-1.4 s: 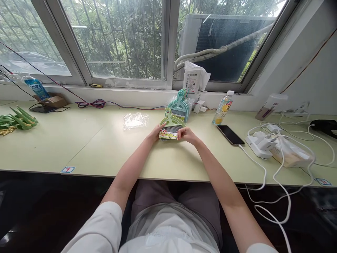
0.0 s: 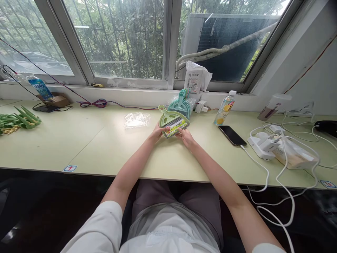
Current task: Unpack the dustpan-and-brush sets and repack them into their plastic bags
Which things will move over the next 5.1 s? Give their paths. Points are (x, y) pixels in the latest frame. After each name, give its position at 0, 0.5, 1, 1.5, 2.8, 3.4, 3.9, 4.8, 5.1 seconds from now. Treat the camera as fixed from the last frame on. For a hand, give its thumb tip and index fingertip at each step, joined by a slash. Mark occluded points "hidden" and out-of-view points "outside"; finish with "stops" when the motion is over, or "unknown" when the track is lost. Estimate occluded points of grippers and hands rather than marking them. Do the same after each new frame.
light green dustpan-and-brush set: (172, 122) (174, 123) (172, 127) (171, 130) (173, 121) (177, 121) (181, 119) (180, 120) (182, 117)
colorful paper label card: (175, 128) (179, 128) (177, 130) (177, 131) (177, 126) (181, 126) (184, 126) (183, 125) (186, 125)
clear plastic bag: (137, 121) (137, 121) (143, 122) (144, 122) (159, 108) (165, 113) (174, 115) (177, 117) (181, 116)
left hand: (171, 129)/(168, 120) (155, 121)/(156, 118) (156, 127)/(157, 128) (152, 129)/(156, 126) (161, 116)/(164, 117) (169, 123)/(171, 126) (176, 125)/(180, 125) (173, 123)/(175, 122) (177, 127)/(180, 125)
right hand: (179, 128)/(182, 124) (180, 130)/(182, 127) (179, 131)/(180, 128) (178, 132)/(180, 129) (178, 128)/(182, 126) (182, 127)/(185, 124) (183, 126)/(187, 123) stops

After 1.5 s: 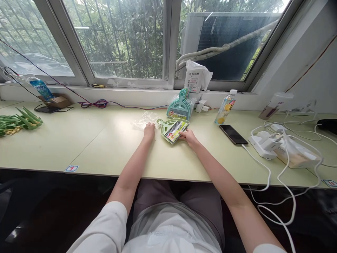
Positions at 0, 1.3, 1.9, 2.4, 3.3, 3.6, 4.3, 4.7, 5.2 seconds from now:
light green dustpan-and-brush set: (172, 130) (174, 120) (178, 120) (181, 118) (180, 119) (182, 117) (171, 120) (175, 122) (177, 123)
colorful paper label card: (177, 131) (178, 125) (182, 125) (185, 125) (184, 125) (186, 124) (173, 124) (175, 127) (178, 130)
clear plastic bag: (145, 122) (159, 108) (165, 113) (174, 115) (177, 116) (181, 115) (171, 121) (175, 123) (177, 124)
left hand: (152, 129)/(156, 126) (161, 116)/(164, 117) (170, 122)/(172, 125) (176, 124)/(180, 125) (173, 122)/(175, 121) (177, 127)/(180, 124) (164, 126)/(166, 122) (167, 128)/(170, 126) (169, 130)/(173, 130)
right hand: (178, 132)/(180, 129) (179, 127)/(182, 125) (183, 126)/(185, 123) (184, 126)/(188, 123) (183, 125)/(188, 122) (184, 124)/(188, 121) (188, 127)/(187, 121) (187, 124)/(187, 125) (185, 127)/(189, 122)

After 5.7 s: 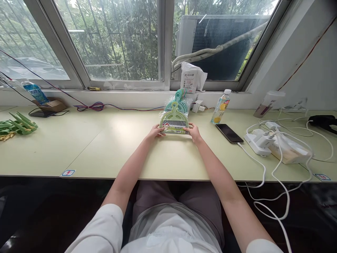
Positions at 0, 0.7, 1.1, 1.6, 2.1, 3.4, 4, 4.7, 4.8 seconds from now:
light green dustpan-and-brush set: (175, 122) (174, 121) (156, 112) (134, 122) (136, 120) (135, 116) (132, 113) stops
colorful paper label card: (175, 129) (173, 128) (155, 117) (133, 124) (135, 124) hidden hidden hidden hidden
clear plastic bag: (175, 122) (174, 122) (155, 113) (133, 122) (136, 121) (134, 117) (132, 114) stops
teal dustpan: (177, 104) (177, 104) (177, 104) (177, 104) (177, 104) (177, 104) (177, 104) (189, 117) (187, 114)
teal hand brush: (177, 105) (177, 105) (177, 105) (177, 105) (177, 105) (177, 105) (177, 105) (188, 116) (185, 114)
colorful paper label card: hidden hidden (175, 116) (175, 116) (175, 116) (175, 116) (175, 116) (177, 126) (177, 125)
clear plastic bag: (177, 110) (177, 110) (177, 110) (177, 110) (177, 110) (177, 110) (177, 110) (183, 121) (180, 118)
left hand: (167, 129)/(165, 126) (167, 127)/(167, 127) (149, 119)/(149, 119) (128, 125)/(127, 123) unknown
right hand: (183, 128)/(187, 124) (181, 129)/(185, 126) (180, 128)/(180, 126) (179, 130)/(176, 129) (178, 131)/(175, 130) (177, 131)/(174, 131) (176, 132)/(174, 131) (178, 130)/(175, 129) (178, 128)/(176, 130)

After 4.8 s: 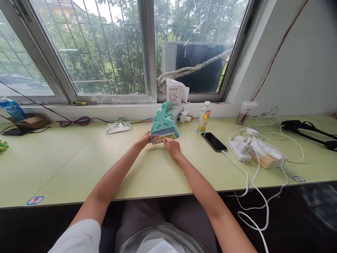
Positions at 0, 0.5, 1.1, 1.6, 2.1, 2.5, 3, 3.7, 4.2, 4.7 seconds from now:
teal dustpan: (164, 129) (158, 133) (161, 134) (156, 140) (156, 145) (159, 142) (166, 135) (160, 145) stops
teal hand brush: (164, 128) (157, 132) (160, 133) (155, 139) (156, 144) (158, 142) (165, 134) (160, 147) (160, 150) (170, 150)
colorful paper label card: (163, 138) (162, 139) (164, 140) (160, 142) (162, 147) (165, 144) (170, 138) (203, 137) (216, 147) (216, 147)
clear plastic bag: (164, 131) (159, 136) (161, 137) (153, 137) (148, 131) (140, 125) (117, 143) stops
left hand: (155, 137)/(154, 133) (155, 143)/(154, 138) (147, 133)/(152, 138) (138, 133)/(142, 135) (145, 133)/(147, 135) (138, 132)/(139, 133) (142, 132)/(137, 129) (151, 138)/(154, 140) (154, 137)/(159, 141) (152, 138)/(155, 139)
right hand: (164, 140)/(163, 142) (167, 137)/(167, 140) (166, 138)/(170, 136) (163, 139)/(167, 136) (164, 144)/(165, 139) (167, 141)/(169, 137) (172, 136)/(175, 135) (206, 135)/(201, 138) (165, 139)/(166, 142) unknown

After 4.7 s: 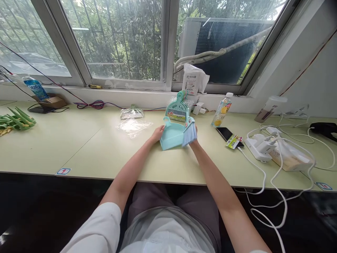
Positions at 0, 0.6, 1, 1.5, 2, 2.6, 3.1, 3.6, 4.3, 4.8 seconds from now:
teal dustpan: (172, 136) (164, 138) (164, 138) (185, 141) (186, 143) (183, 139) (183, 139) (170, 130) stops
teal hand brush: (183, 140) (193, 142) (195, 143) (187, 141) (187, 143) (184, 140) (182, 140) (170, 131) (168, 127) (168, 126)
colorful paper label card: (233, 141) (233, 141) (233, 141) (233, 141) (233, 141) (233, 141) (233, 141) (231, 144) (170, 133) (167, 133)
left hand: (165, 126)/(168, 128) (156, 127)/(156, 129) (156, 128)/(154, 131) (176, 137)/(176, 139) (171, 136)/(176, 136) (171, 132)/(174, 127) (176, 135)/(172, 128) (166, 131)/(165, 124) (166, 126)/(168, 125) (166, 125)/(167, 123)

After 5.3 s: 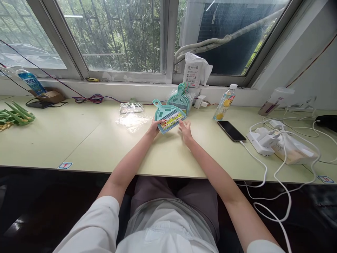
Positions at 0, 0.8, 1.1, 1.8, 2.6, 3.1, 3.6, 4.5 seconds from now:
teal dustpan: (169, 117) (176, 121) (174, 122) (170, 127) (173, 122) (174, 117) (170, 119) (177, 113)
teal hand brush: (168, 117) (175, 120) (174, 121) (170, 125) (173, 121) (174, 116) (170, 118) (176, 112)
colorful paper label card: (172, 122) (179, 123) (178, 124) (175, 127) (178, 124) (179, 121) (177, 121) (181, 118)
clear plastic bag: (134, 122) (143, 118) (143, 118) (143, 118) (148, 109) (156, 103) (156, 98) (161, 108)
left hand: (166, 121)/(162, 113) (157, 126)/(157, 125) (155, 123)/(157, 119) (147, 124)/(151, 121) (149, 118)/(154, 116) (156, 114)/(149, 107) (154, 112)/(155, 109) (167, 120)/(171, 118)
right hand: (179, 120)/(182, 117) (180, 123)/(183, 122) (179, 125)/(181, 123) (176, 127)/(177, 125) (179, 125)/(180, 123) (179, 122)/(181, 120) (178, 122)/(179, 120) (182, 119)/(183, 118)

